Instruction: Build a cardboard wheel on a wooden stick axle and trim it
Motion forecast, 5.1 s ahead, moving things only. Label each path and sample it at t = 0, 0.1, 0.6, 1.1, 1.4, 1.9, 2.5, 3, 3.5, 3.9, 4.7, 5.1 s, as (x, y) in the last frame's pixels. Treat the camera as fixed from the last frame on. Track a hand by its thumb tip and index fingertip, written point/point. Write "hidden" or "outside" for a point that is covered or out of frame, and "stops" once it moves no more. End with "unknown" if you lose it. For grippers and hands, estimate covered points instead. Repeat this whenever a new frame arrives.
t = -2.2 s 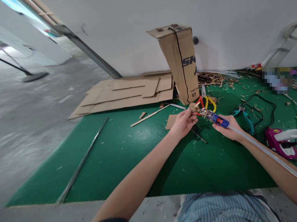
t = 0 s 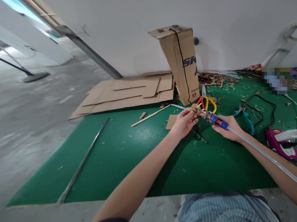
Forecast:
blue hot glue gun: (216, 120) (216, 120) (216, 120) (216, 120) (223, 118) (221, 116) (218, 115) stops
cardboard wheel on stick axle: (195, 108) (195, 108) (195, 109) (195, 109) (194, 109) (196, 114) (198, 115) stops
right hand: (212, 126)/(214, 124) (212, 126)/(214, 124) (212, 126)/(213, 124) (212, 126)/(214, 124) (215, 123)/(218, 124) (215, 122)/(218, 124) (213, 121)/(218, 126) (213, 122)/(218, 127) (213, 123)/(219, 128) stops

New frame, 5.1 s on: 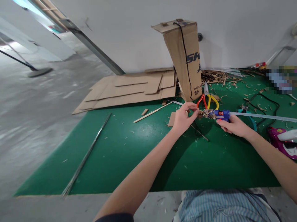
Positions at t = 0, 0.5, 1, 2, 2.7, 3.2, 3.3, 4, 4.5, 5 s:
blue hot glue gun: (220, 115) (220, 114) (220, 115) (228, 107) (228, 101) (233, 96) (232, 96) (237, 98) stops
cardboard wheel on stick axle: (200, 114) (201, 114) (200, 114) (195, 110) (194, 108) (194, 107) (195, 107) (206, 112) (193, 102) (186, 97)
left hand: (197, 111)/(196, 107) (198, 111)/(197, 106) (198, 111)/(197, 106) (192, 105)/(190, 101) (190, 103)/(189, 102) (192, 103)/(190, 104) (191, 103)/(189, 103) (201, 110)/(199, 111) (187, 100)/(185, 103) (179, 96)/(178, 100)
right hand: (215, 121)/(222, 127) (215, 121)/(222, 127) (215, 121)/(223, 127) (220, 113)/(220, 119) (232, 108)/(236, 98) (237, 100)/(240, 96) (231, 101)/(235, 95) (210, 116)/(208, 116) (213, 115)/(214, 117) (200, 137)/(197, 129)

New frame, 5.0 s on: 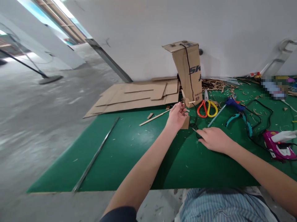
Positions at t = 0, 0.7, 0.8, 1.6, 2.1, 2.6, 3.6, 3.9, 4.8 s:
cardboard wheel on stick axle: (187, 102) (182, 103) (180, 105) (203, 127) (205, 121) (201, 120) (200, 123) (203, 126) (204, 123)
utility knife: hidden hidden hidden (198, 107) (217, 120) (211, 128) (214, 133) (214, 130) (214, 126)
thin wooden stick: (197, 133) (186, 108) (183, 109) (159, 117) stops
left hand: (182, 102)/(181, 106) (176, 100)/(178, 106) (176, 99)/(177, 106) (199, 119)/(196, 123) (201, 115)/(198, 119) (202, 115)/(198, 118) (200, 116)/(198, 119) (204, 119)/(202, 120) (205, 116)/(204, 118)
right hand: (200, 139)/(198, 132) (188, 112)/(188, 112) (187, 110)/(187, 111) (205, 101)/(202, 100) (219, 122)/(218, 114) (216, 132)/(211, 130) (217, 135)/(214, 134) (215, 131)/(222, 132) (214, 126)/(223, 129)

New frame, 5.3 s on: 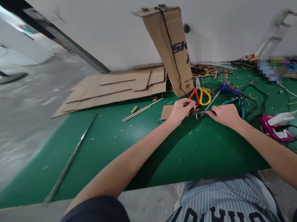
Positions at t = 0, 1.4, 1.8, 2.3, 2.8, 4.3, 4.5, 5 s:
cardboard wheel on stick axle: (195, 112) (190, 99) (192, 107) (195, 113) stops
utility knife: (204, 112) (220, 95) (209, 111) (206, 117) (204, 116) (205, 121) (202, 121) (202, 115)
left hand: (195, 103)/(195, 106) (190, 93)/(188, 97) (193, 98)/(189, 103) (195, 103)/(193, 106) stops
right hand: (207, 112)/(216, 114) (227, 93)/(219, 106) (212, 111)/(217, 117) (209, 115)/(217, 117) (208, 115)/(219, 118) (212, 120)/(211, 119) (215, 121)/(203, 120) (215, 116)/(203, 115)

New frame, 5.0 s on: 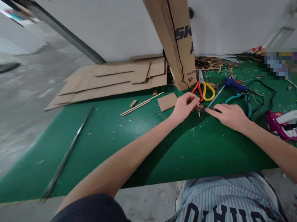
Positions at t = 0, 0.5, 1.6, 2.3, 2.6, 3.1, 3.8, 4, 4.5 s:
utility knife: (206, 110) (204, 116) (205, 115) (205, 110) (206, 111) (205, 110) (204, 115) (205, 110) (204, 109)

